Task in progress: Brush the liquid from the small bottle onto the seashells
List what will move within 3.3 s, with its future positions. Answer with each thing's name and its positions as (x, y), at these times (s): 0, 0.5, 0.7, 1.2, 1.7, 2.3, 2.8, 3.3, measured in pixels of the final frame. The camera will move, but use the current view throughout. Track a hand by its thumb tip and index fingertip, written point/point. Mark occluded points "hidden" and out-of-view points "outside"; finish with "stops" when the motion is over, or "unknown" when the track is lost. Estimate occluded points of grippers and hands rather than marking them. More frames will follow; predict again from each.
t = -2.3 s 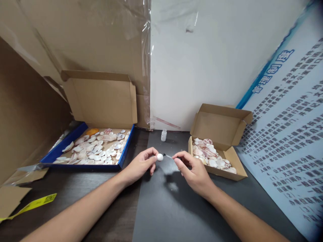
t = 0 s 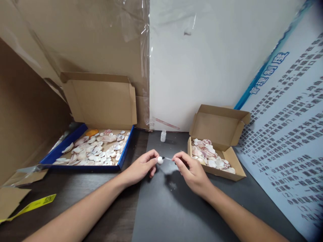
small white seashell: (160, 160) (160, 160) (160, 158) (160, 159) (160, 159) (160, 158) (164, 161) (168, 163)
left hand: (161, 158)/(158, 162) (162, 157)/(158, 161) (162, 156)/(158, 161) (161, 157)/(158, 161) (162, 157)/(159, 162) (163, 158)/(159, 161) (165, 161)/(161, 164) (169, 163)/(164, 169)
right hand: (175, 159)/(173, 164) (175, 160)/(172, 166) (176, 158)/(174, 164) (175, 160)/(171, 166) (176, 158)/(173, 164) (173, 162)/(172, 167) (169, 166)/(168, 165) (167, 168)/(169, 162)

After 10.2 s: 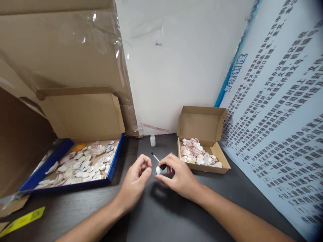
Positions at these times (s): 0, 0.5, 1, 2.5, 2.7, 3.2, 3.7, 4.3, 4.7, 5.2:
small white seashell: (158, 170) (153, 167) (148, 164) stops
right hand: (157, 177)/(158, 169) (161, 171)/(159, 166) (162, 171)/(159, 168) (163, 165)/(161, 164) stops

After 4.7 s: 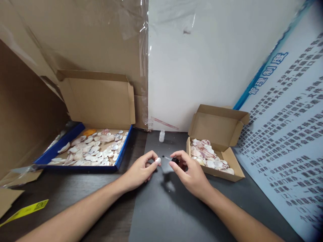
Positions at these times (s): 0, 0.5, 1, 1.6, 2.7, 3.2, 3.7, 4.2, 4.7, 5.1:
right hand: (171, 164)/(171, 160) (171, 163)/(171, 162) (171, 163)/(170, 163) (173, 162)/(170, 164) (171, 164)/(169, 166) (171, 165)/(170, 165) (173, 164)/(173, 169) (171, 167)/(170, 166) stops

